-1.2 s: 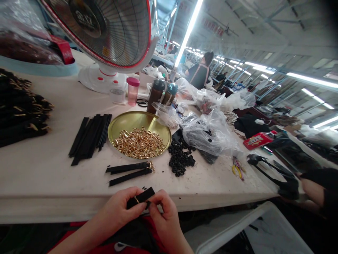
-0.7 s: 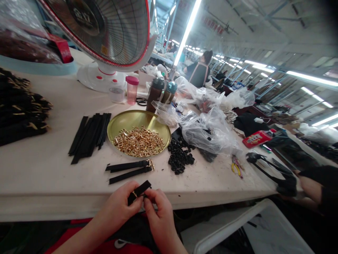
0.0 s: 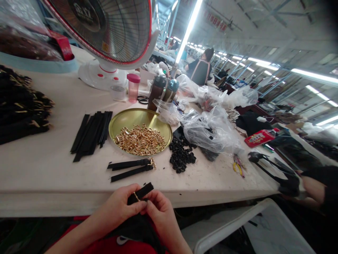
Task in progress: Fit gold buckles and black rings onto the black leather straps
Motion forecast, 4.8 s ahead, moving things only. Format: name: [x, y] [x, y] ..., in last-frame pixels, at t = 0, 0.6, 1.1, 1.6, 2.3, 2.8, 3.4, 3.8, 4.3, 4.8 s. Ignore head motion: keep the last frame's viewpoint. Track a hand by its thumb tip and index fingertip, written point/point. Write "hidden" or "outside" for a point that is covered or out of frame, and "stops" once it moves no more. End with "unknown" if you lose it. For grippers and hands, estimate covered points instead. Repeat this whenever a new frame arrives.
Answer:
black leather strap with gold buckle: [140, 193] [142, 197] [143, 190] [149, 196] [151, 200] [148, 199] [148, 204] [143, 211] stops
left hand: [146, 204]/[144, 202] [145, 203]/[146, 203] [145, 200]/[145, 197] [143, 201]/[144, 209] [146, 203]/[147, 211] [145, 207]/[146, 203] [142, 206]/[142, 213] [143, 209]/[142, 211] [144, 212]/[140, 215] [138, 218]/[140, 219]
right hand: [144, 203]/[144, 200] [147, 204]/[148, 202] [149, 206]/[152, 204] [159, 193]/[159, 193] [157, 195]/[155, 194] [158, 192]/[157, 190] [155, 200]/[151, 197] [145, 213]/[146, 209] [146, 213]/[149, 213] [149, 202]/[156, 205]

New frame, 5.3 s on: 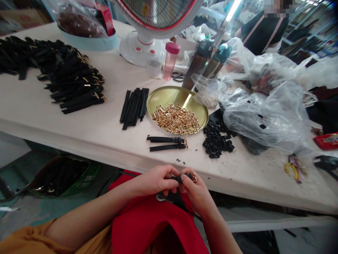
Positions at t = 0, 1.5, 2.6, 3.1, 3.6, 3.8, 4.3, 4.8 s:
black leather strap with gold buckle: [180, 179] [184, 181] [182, 186] [180, 194] [178, 197] [179, 203] [177, 198] [179, 197]
left hand: [177, 186]/[180, 180] [179, 185]/[179, 183] [178, 189]/[179, 186] [176, 197]/[178, 194] [177, 196]/[178, 199] [178, 194]/[177, 199] [172, 200]/[167, 208] [176, 199]/[170, 206]
right hand: [183, 176]/[183, 175] [183, 181]/[182, 179] [182, 182]/[183, 184] [182, 192]/[182, 193] [180, 195]/[180, 198] [176, 203]/[177, 203] [178, 197]/[180, 200] [181, 194]/[183, 198]

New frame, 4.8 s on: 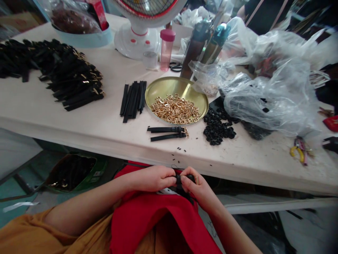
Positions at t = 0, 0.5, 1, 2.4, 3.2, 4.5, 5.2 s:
black leather strap with gold buckle: [180, 180] [181, 187] [184, 218] [171, 203] [172, 159] [176, 158] [176, 155]
left hand: [176, 182]/[171, 188] [179, 192]/[174, 198] [184, 228]/[178, 232] [168, 208]/[161, 217] [168, 161]/[168, 165] [170, 157]/[170, 158] [173, 156]/[171, 158]
right hand: [181, 177]/[183, 181] [182, 189]/[182, 184] [184, 219]/[185, 210] [171, 205]/[174, 204] [173, 159]/[175, 161] [174, 157]/[173, 157] [177, 158]/[176, 160]

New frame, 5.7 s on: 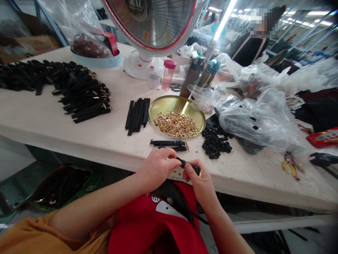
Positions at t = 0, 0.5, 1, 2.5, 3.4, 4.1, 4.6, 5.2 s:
black leather strap with gold buckle: [183, 164] [181, 171] [181, 170] [179, 178] [180, 181] stops
left hand: [178, 166]/[180, 166] [178, 174]/[174, 180] [179, 176]/[176, 176] [178, 183]/[173, 186] [177, 184]/[175, 189] [175, 184]/[173, 193] [173, 188]/[184, 178] [174, 182]/[182, 171]
right hand: [186, 165]/[186, 169] [184, 170]/[185, 174] [185, 169]/[184, 172] [183, 177]/[183, 178] [180, 181]/[181, 181] [179, 183]/[180, 186] [179, 180]/[178, 182] [181, 183]/[180, 185]

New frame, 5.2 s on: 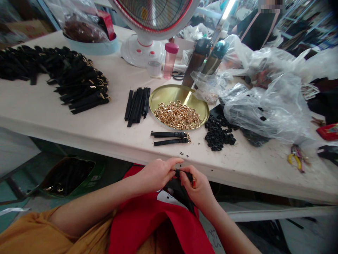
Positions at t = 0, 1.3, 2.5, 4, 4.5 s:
black leather strap with gold buckle: [180, 174] [181, 176] [181, 176] [179, 181] [180, 184]
left hand: [174, 173]/[182, 162] [177, 177]/[176, 180] [179, 182]/[175, 186] [175, 184]/[175, 189] [177, 185]/[172, 190]
right hand: [181, 173]/[180, 176] [183, 180]/[186, 183] [187, 174]/[187, 176] [183, 183]/[183, 192] [182, 187]/[183, 195]

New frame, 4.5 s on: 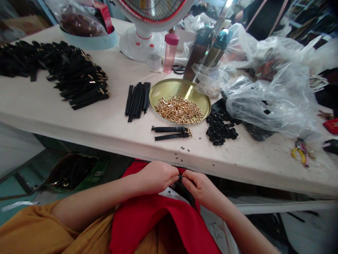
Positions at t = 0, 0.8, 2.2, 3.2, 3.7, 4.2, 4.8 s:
black leather strap with gold buckle: [180, 177] [179, 173] [179, 174] [177, 176] [178, 184] [176, 181] [179, 177]
left hand: [177, 178]/[172, 183] [175, 178]/[176, 181] [174, 175]/[171, 179] [173, 177]/[174, 177] [176, 184]/[178, 185] [171, 185]/[171, 187] [175, 181]/[171, 181]
right hand: [182, 180]/[184, 188] [183, 174]/[186, 184] [183, 174]/[184, 178] [182, 176]/[183, 180] [181, 184]/[184, 189] [183, 185]/[182, 185] [183, 181]/[182, 181]

